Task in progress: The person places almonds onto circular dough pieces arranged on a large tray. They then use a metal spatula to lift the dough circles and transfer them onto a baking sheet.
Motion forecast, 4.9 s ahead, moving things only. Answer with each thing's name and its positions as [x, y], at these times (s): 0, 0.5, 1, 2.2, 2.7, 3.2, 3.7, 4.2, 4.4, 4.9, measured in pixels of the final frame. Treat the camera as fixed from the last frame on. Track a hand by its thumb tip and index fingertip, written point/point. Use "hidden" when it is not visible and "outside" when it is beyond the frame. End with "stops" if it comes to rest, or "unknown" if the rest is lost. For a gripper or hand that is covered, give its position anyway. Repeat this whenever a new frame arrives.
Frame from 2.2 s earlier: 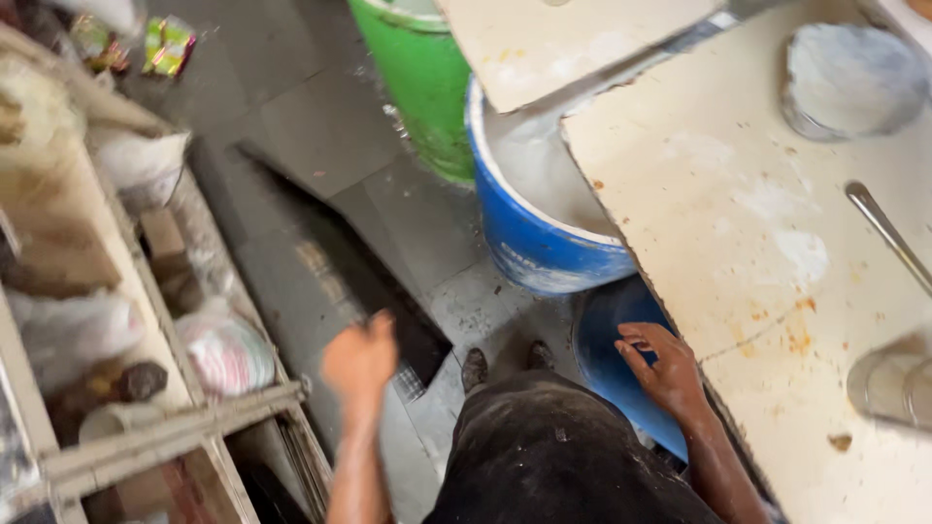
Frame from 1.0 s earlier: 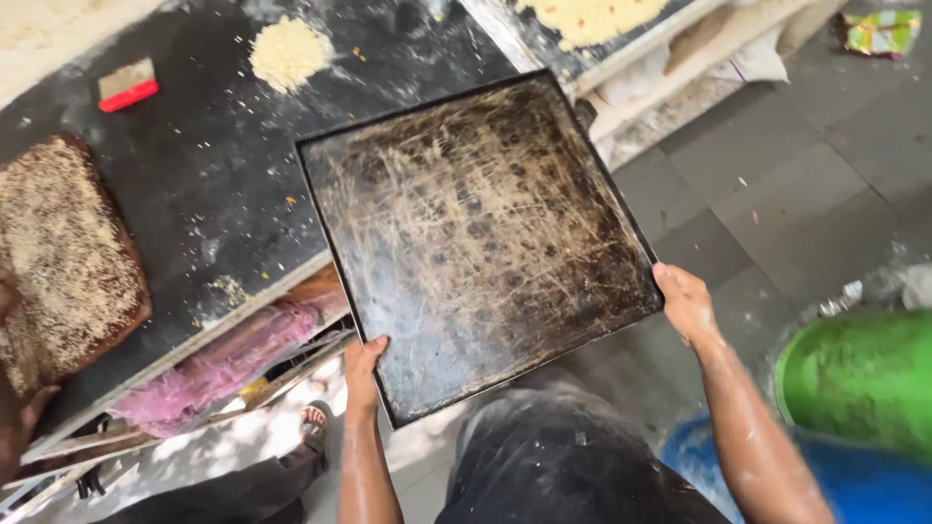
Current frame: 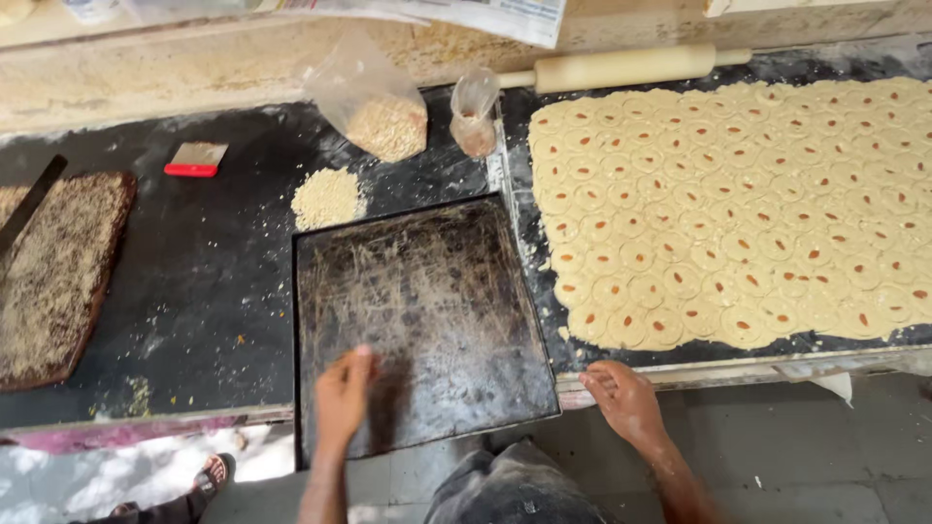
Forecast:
long metal spatula: hidden hidden hidden [641, 398] [630, 415] [639, 406] [655, 410] [677, 384] [688, 360] [671, 359]
almond-topped dough circle: [587, 320] [587, 320] [587, 320] [587, 320] [587, 320] [587, 320] [594, 322] [566, 321] [560, 317] [508, 377]
right hand: [582, 378]/[590, 367] [680, 410]/[686, 392] [732, 387]/[731, 372] [669, 442]/[655, 410] [631, 445]/[627, 410] [640, 435]/[641, 404] [657, 428]/[655, 399] [684, 404]/[674, 379] [698, 381]/[690, 359] [676, 375]/[674, 349]

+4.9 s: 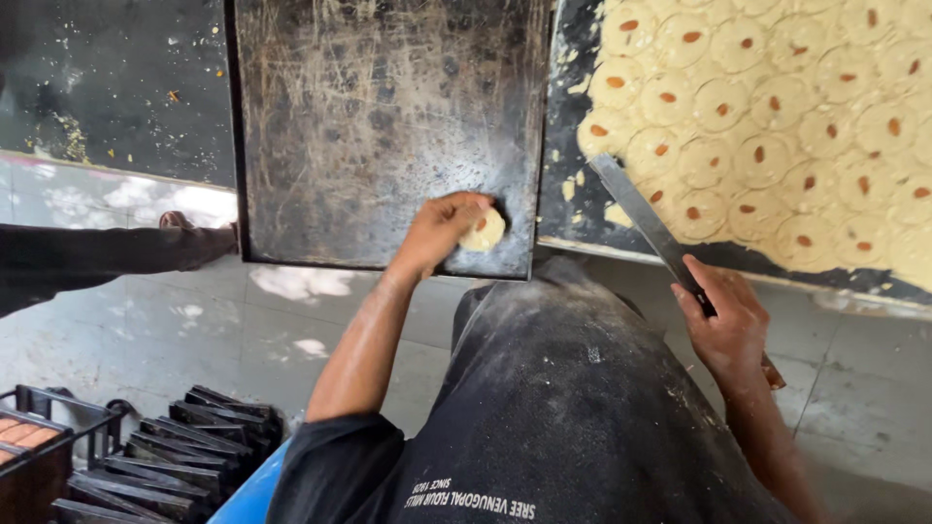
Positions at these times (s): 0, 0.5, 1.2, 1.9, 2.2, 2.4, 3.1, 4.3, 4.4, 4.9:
long metal spatula: [681, 265] [619, 306] [594, 260] [666, 272] [668, 275] [672, 266] [675, 257] [645, 289] [645, 282] [626, 273]
almond-topped dough circle: [481, 227] [480, 248] stops
almond-topped dough circle: [600, 132] [600, 132] [600, 132] [624, 128] [613, 138] [597, 141] [575, 135] [584, 148] [578, 146] [492, 185]
left hand: [488, 203]/[495, 203] [485, 250]/[483, 211] [487, 266]/[489, 218] [599, 174]/[640, 125] [605, 188]/[630, 137] [615, 167]/[620, 121] [580, 129]/[587, 92] [578, 129]/[589, 113] [570, 127]/[582, 113] [499, 188]/[501, 162]
right hand: [677, 284]/[692, 256] [610, 329]/[628, 301] [581, 264]/[604, 245] [649, 297]/[678, 279] [652, 296]/[680, 278] [658, 291]/[685, 273] [660, 287]/[687, 267] [641, 309]/[656, 293] [641, 307]/[657, 291] [618, 299]/[635, 278]

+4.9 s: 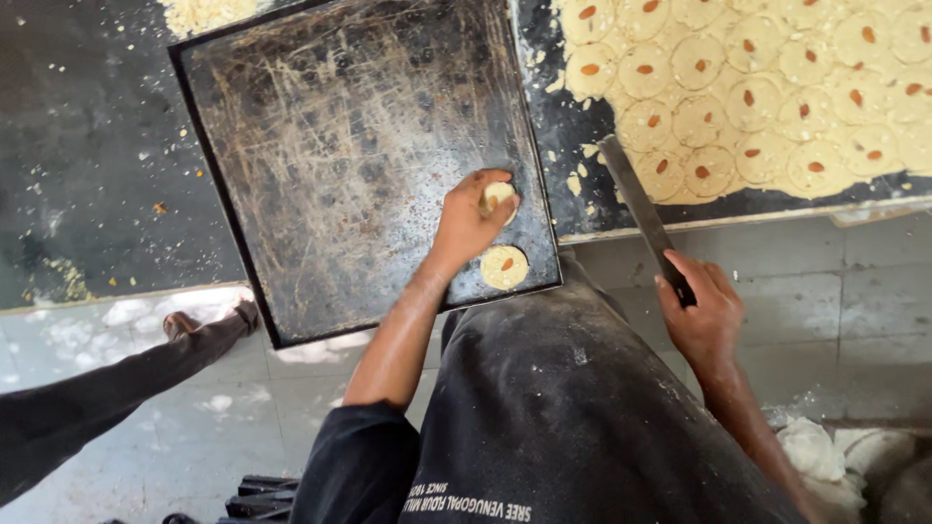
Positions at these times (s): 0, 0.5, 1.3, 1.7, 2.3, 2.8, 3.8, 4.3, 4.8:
long metal spatula: [661, 250] [626, 238] [633, 229] [612, 196] [617, 218] [639, 229] [674, 244] [685, 238] [626, 201]
almond-topped dough circle: [590, 70] [590, 70] [590, 70] [590, 70] [585, 98] [588, 122] [575, 133] [488, 136] [492, 135]
left hand: [511, 203]/[505, 178] [509, 228]/[512, 177] [515, 218]/[521, 191] [517, 220]/[524, 197] [536, 131]/[532, 102] [579, 109]/[569, 76] [586, 123]/[594, 103] [509, 124]/[499, 110] [503, 157]/[488, 102]
right hand: [662, 278]/[673, 253] [621, 258]/[634, 228] [625, 259]/[639, 228] [606, 217]/[621, 190] [611, 241]/[626, 217] [639, 253]/[650, 231] [676, 272]/[690, 254] [677, 265]/[692, 243] [620, 227]/[637, 198]

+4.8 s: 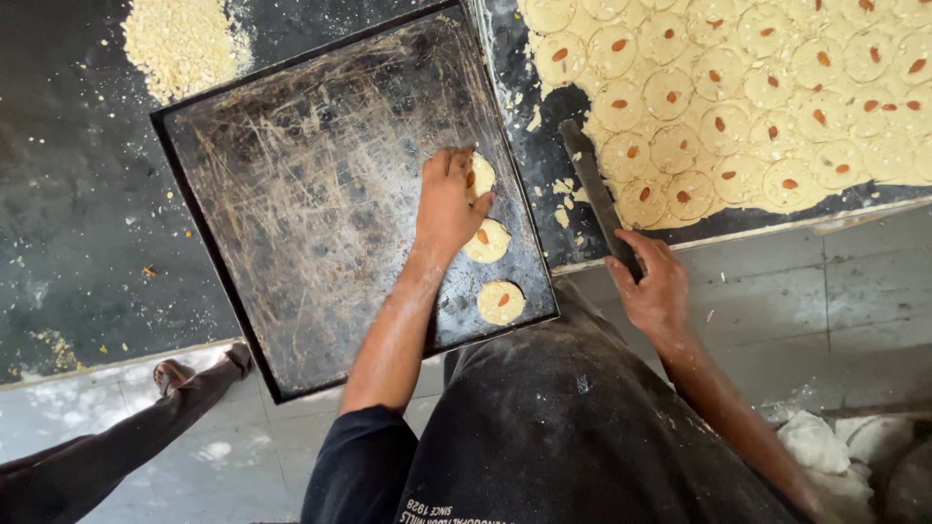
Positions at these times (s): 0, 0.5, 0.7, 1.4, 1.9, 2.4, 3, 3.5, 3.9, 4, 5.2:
long metal spatula: [613, 233] [590, 188] [592, 187] [616, 234] [660, 256] [630, 218] [583, 154] [587, 171] [606, 231] [611, 232] [626, 265]
almond-topped dough circle: [559, 57] [559, 57] [559, 57] [567, 125] [516, 131] [447, 90] [448, 92] [447, 92] [438, 90] stops
almond-topped dough circle: [549, 10] [549, 10] [549, 10] [549, 10] [549, 10] [549, 10] [549, 10] [553, 41] [530, 127] [526, 129] [365, 100]
left hand: [489, 198]/[470, 147] [494, 197]/[470, 139] [495, 176]/[467, 130] [535, 116]/[524, 95] [531, 132]/[527, 107] [466, 97]/[441, 53] [460, 118]/[444, 54] [470, 96]/[457, 56] [534, 134]/[543, 111] [523, 131]/[526, 107] [358, 128]/[337, 107]
right hand: [610, 258]/[623, 229] [584, 203]/[594, 176] [586, 206]/[596, 178] [619, 259]/[629, 231] [662, 281]/[671, 249] [627, 245]/[641, 203] [574, 169]/[587, 133] [579, 188]/[592, 156] [606, 247]/[619, 207] [612, 251]/[623, 211] [622, 290]/[639, 249]

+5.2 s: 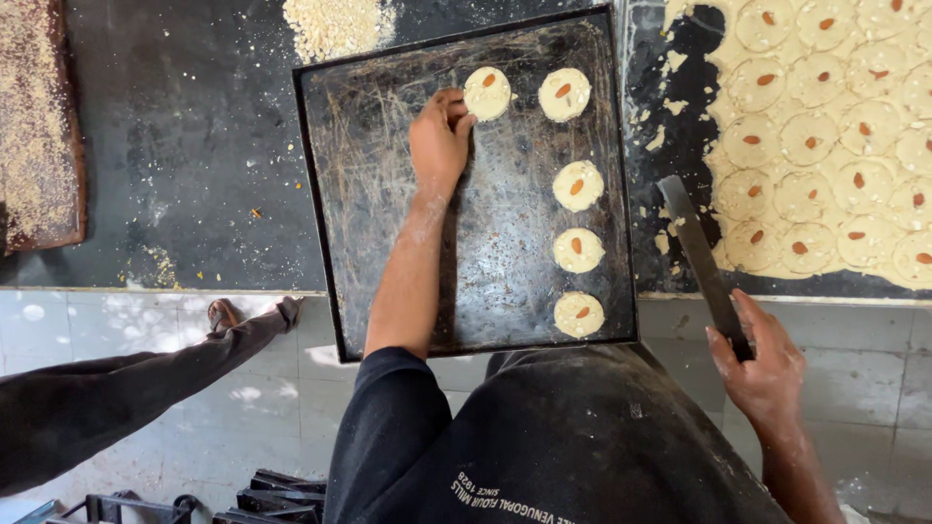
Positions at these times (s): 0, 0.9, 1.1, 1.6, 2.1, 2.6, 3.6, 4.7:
long metal spatula: [721, 306] [698, 315] [755, 327] [784, 404] [784, 372] [792, 352] [812, 295] [761, 357]
almond-topped dough circle: [754, 243] [754, 243] [754, 243] [754, 243] [754, 243] [757, 247] [612, 197] [423, 104]
left hand: [473, 118]/[459, 95] [613, 199]/[620, 185] [660, 230]/[668, 207] [674, 281]/[682, 258] [680, 285]/[684, 266] [694, 268]/[695, 242] [617, 190]/[613, 168] [438, 124]/[418, 74]
right hand: [711, 331]/[740, 293] [706, 325]/[698, 294] [743, 360]/[762, 327] [773, 434]/[789, 405] [777, 399]/[786, 372] [785, 364]/[797, 339] [804, 318]/[817, 290] [748, 375]/[769, 352]

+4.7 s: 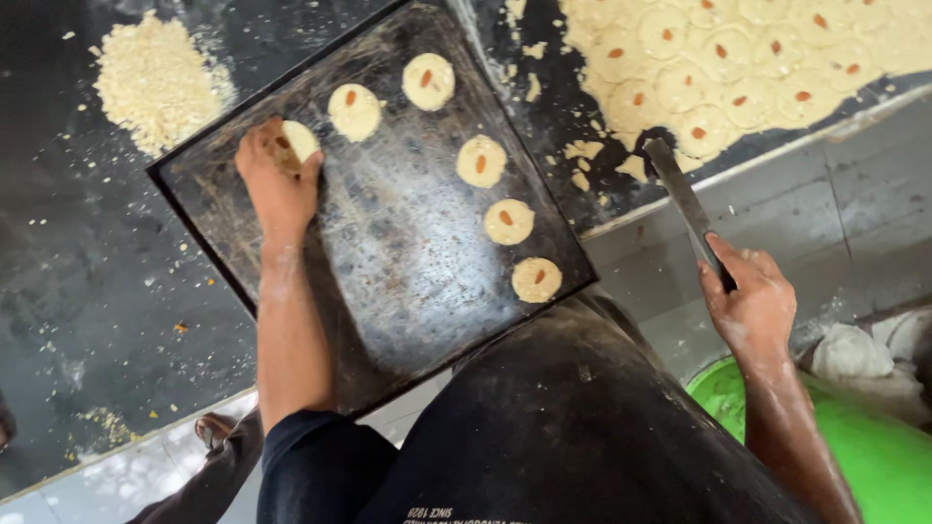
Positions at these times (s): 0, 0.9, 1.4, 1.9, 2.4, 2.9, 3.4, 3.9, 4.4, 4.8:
long metal spatula: [705, 245] [695, 219] [741, 188] [684, 198] [667, 229] [666, 190] [666, 163] [723, 198] [717, 169] [669, 150]
almond-topped dough circle: [633, 105] [628, 141] [568, 151] [268, 194] [223, 183] [213, 192] stops
almond-topped dough circle: [616, 54] [616, 54] [616, 54] [616, 54] [616, 54] [616, 54] [617, 73] [602, 147] [417, 183] [407, 181]
left hand: [320, 158]/[275, 119] [587, 158]/[569, 131] [580, 140]/[573, 121] [230, 180]/[256, 179] [251, 182]/[194, 163] [282, 185]/[206, 161] [531, 192]/[517, 167] [629, 139]/[623, 122] [428, 152]/[418, 161] [434, 193]/[397, 149]
right hand: [701, 265]/[709, 237] [694, 235]/[701, 211] [736, 202]/[734, 176] [684, 224]/[692, 197] [665, 252]/[677, 226] [659, 211]/[673, 183] [662, 182]/[674, 159] [712, 209]/[718, 183] [712, 189]/[721, 162] [662, 168]/[674, 138]

